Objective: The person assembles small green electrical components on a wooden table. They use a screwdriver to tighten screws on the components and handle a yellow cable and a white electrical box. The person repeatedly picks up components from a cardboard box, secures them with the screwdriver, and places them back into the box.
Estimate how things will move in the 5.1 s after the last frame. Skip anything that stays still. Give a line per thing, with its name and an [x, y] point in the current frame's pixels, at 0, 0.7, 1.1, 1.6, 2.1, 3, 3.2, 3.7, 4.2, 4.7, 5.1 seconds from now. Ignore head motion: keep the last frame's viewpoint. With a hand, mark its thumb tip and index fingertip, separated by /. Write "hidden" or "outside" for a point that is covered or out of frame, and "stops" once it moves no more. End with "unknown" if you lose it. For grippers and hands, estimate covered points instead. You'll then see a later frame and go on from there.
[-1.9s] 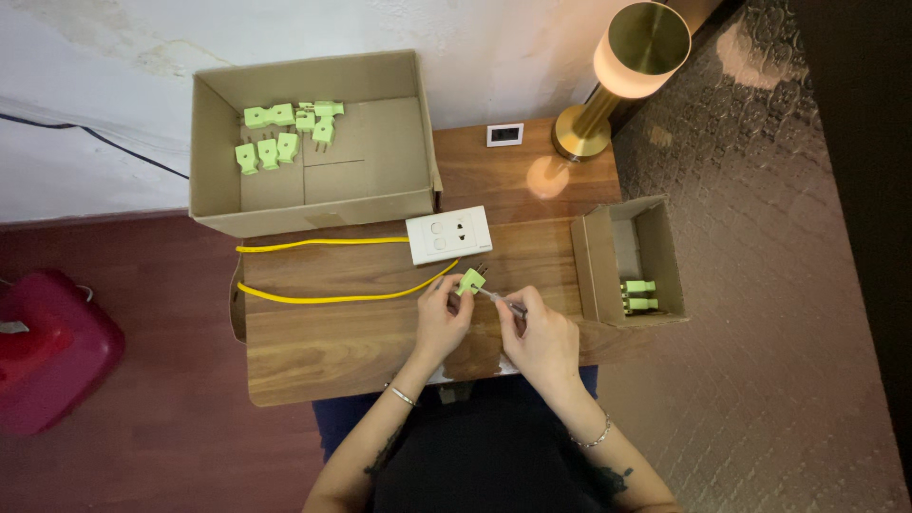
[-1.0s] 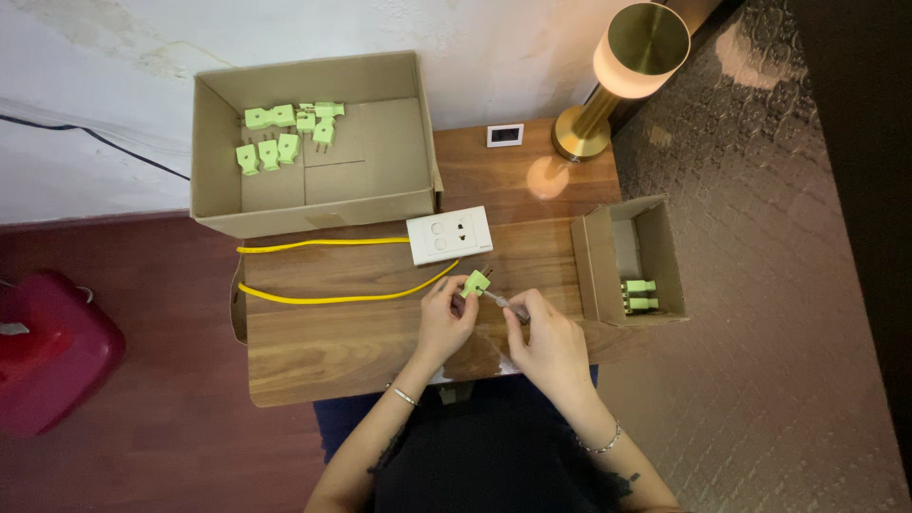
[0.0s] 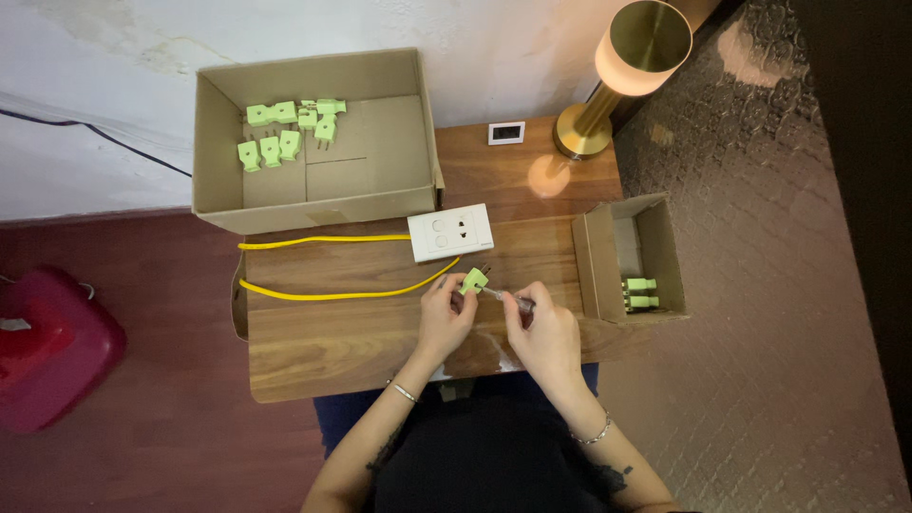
light green two-pin plug: [475, 281] [477, 279] [477, 291] [496, 288] [651, 259] hidden hidden hidden hidden hidden hidden
slim clear-handled screwdriver: [507, 298] [537, 305] [530, 268] [520, 259] stops
light green two-pin plug: [325, 128] [325, 128] [325, 128] [325, 128] [325, 128] [325, 128] [325, 128] [325, 128] [325, 128] [350, 131] [374, 134]
left hand: [470, 293]/[471, 283] [471, 291]/[472, 281] [465, 287]/[473, 291] [493, 294]/[492, 285] [641, 269]/[640, 258] [617, 281]/[621, 279] [620, 284]/[623, 281] [623, 279]/[627, 280] [555, 205]/[554, 208] [322, 130]/[322, 126] [331, 127]/[329, 126]
right hand: [505, 301]/[518, 305] [545, 308]/[552, 309] [532, 281]/[540, 279] [515, 273]/[529, 268] [521, 257]/[545, 248] [543, 261]/[544, 261] stops

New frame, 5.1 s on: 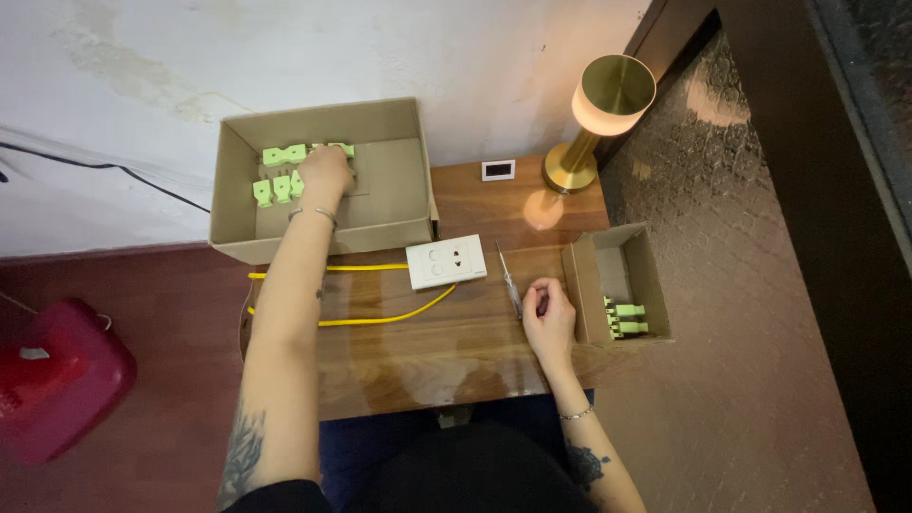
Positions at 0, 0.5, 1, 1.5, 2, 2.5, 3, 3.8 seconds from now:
slim clear-handled screwdriver: [510, 281] [510, 281] [510, 281] [510, 281] [510, 281] [510, 281] [513, 289] [511, 300]
light green two-pin plug: [376, 173] [409, 177] [475, 297] [480, 310] [476, 304] [479, 314] stops
left hand: [337, 168]/[336, 166] [406, 193]/[407, 168] [470, 312]/[473, 289] [486, 329]/[480, 294] [466, 326]/[479, 306] [490, 329]/[472, 309] stops
right hand: [532, 292]/[533, 289] [529, 293]/[530, 291] [527, 294]/[529, 290] [526, 294]/[527, 290] [526, 294]/[526, 290] [518, 295]/[522, 292] [510, 297]/[523, 295] [495, 300]/[504, 295]

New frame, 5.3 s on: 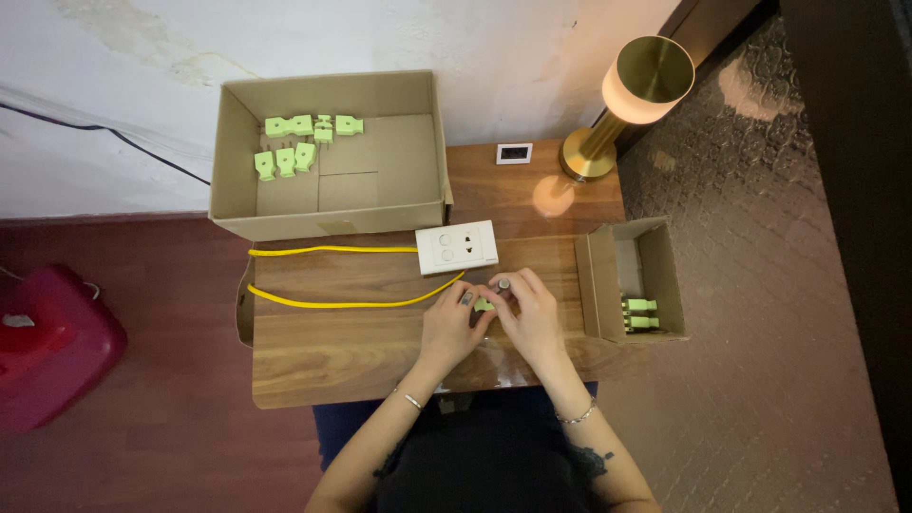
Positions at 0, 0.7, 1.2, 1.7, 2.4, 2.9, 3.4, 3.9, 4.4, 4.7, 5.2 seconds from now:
slim clear-handled screwdriver: [500, 288] [498, 294] [509, 294] [497, 292] [497, 291] [501, 289] [496, 298] [494, 307] [493, 298] [496, 296] [495, 291]
right hand: [484, 292]/[490, 286] [489, 300]/[481, 293] [502, 304]/[499, 281] [491, 299]/[487, 291] [490, 299]/[489, 285] [490, 304]/[490, 272] [495, 303]/[486, 299] [477, 318]/[480, 294] [489, 305]/[479, 295] [476, 314]/[482, 289] [495, 295]/[480, 284]

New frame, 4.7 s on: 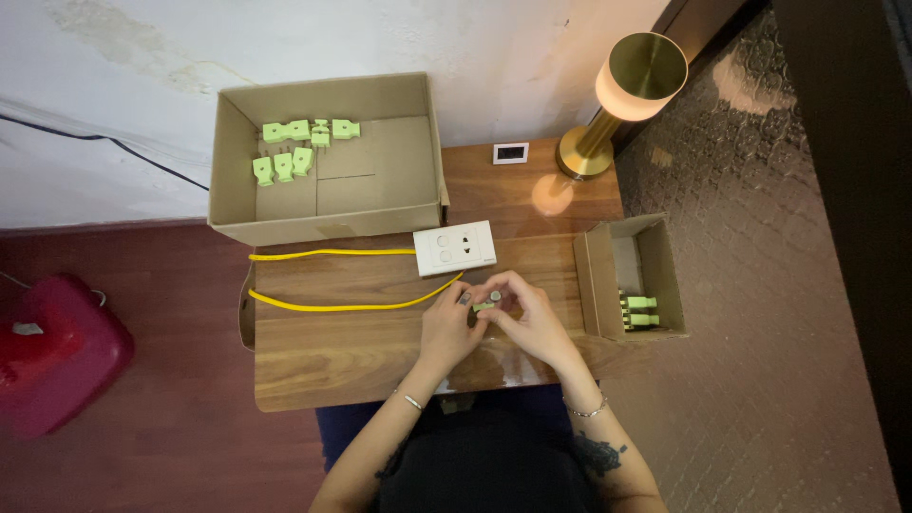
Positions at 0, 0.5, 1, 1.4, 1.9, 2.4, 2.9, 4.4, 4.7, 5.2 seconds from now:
right hand: [473, 315]/[479, 289] [493, 295]/[477, 285] [478, 305]/[482, 292] [495, 296]/[481, 281] [483, 305]/[487, 293] [484, 308]/[484, 281] [497, 296]/[483, 279] [494, 299]/[481, 286] [484, 309]/[488, 290] [495, 298]/[483, 288]

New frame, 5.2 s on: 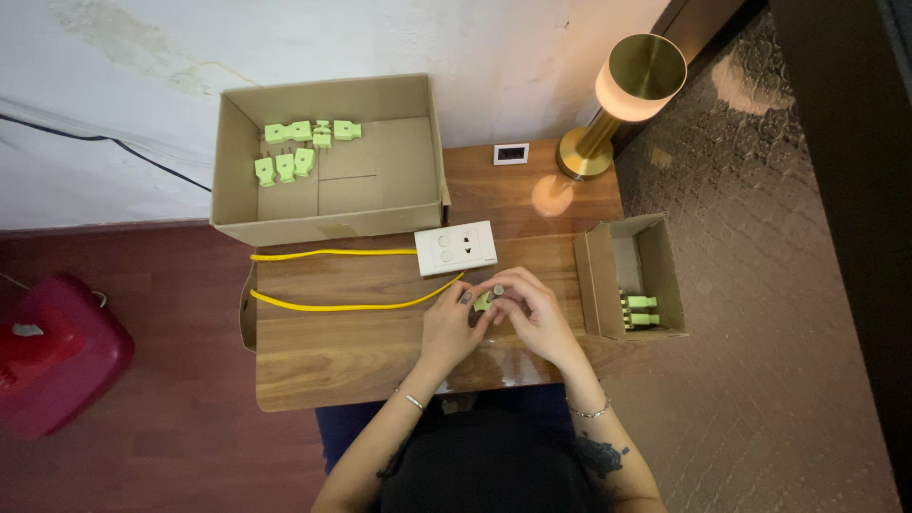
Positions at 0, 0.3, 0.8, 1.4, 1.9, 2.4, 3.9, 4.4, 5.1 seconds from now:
slim clear-handled screwdriver: [494, 292] [496, 292] [497, 297] [504, 297] [500, 293] [504, 302] [502, 293] [500, 290] [533, 275]
right hand: [497, 297]/[485, 287] [486, 307]/[488, 279] [495, 301]/[488, 295] [484, 310]/[488, 286] [496, 298]/[484, 286] [485, 314]/[493, 298] [495, 299]/[491, 289] [497, 295]/[486, 279] [531, 283]/[536, 279]

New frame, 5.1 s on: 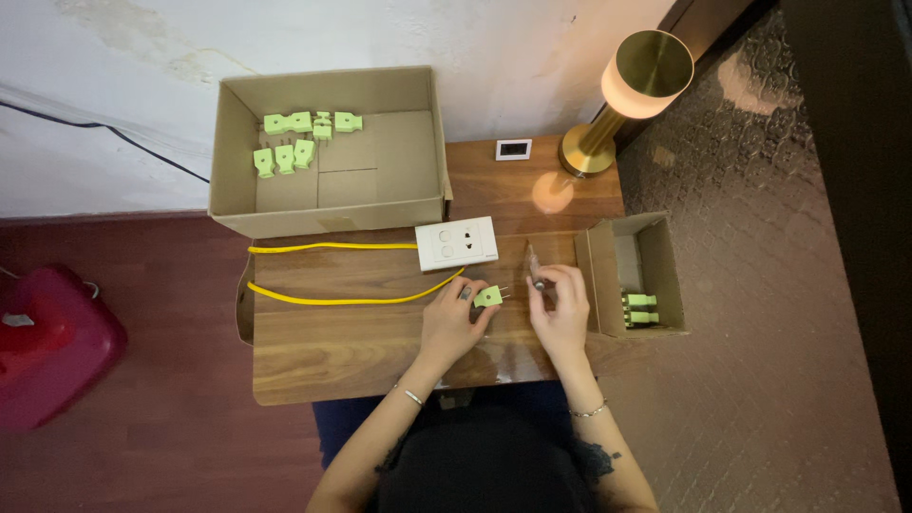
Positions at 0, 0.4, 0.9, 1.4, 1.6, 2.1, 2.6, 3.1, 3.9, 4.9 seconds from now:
left hand: [496, 310]/[486, 290] [496, 310]/[487, 289] [493, 312]/[487, 287] [486, 314]/[482, 291] [487, 313]/[483, 292] [483, 328]/[482, 308] [481, 319]/[480, 297] [480, 324]/[481, 299] stops
right hand: [531, 279]/[537, 275] [535, 287]/[531, 281] [510, 300]/[504, 290] [511, 294]/[505, 283] [511, 294]/[505, 284] [512, 293]/[504, 283] [510, 294]/[502, 286] [493, 317]/[493, 297] stops

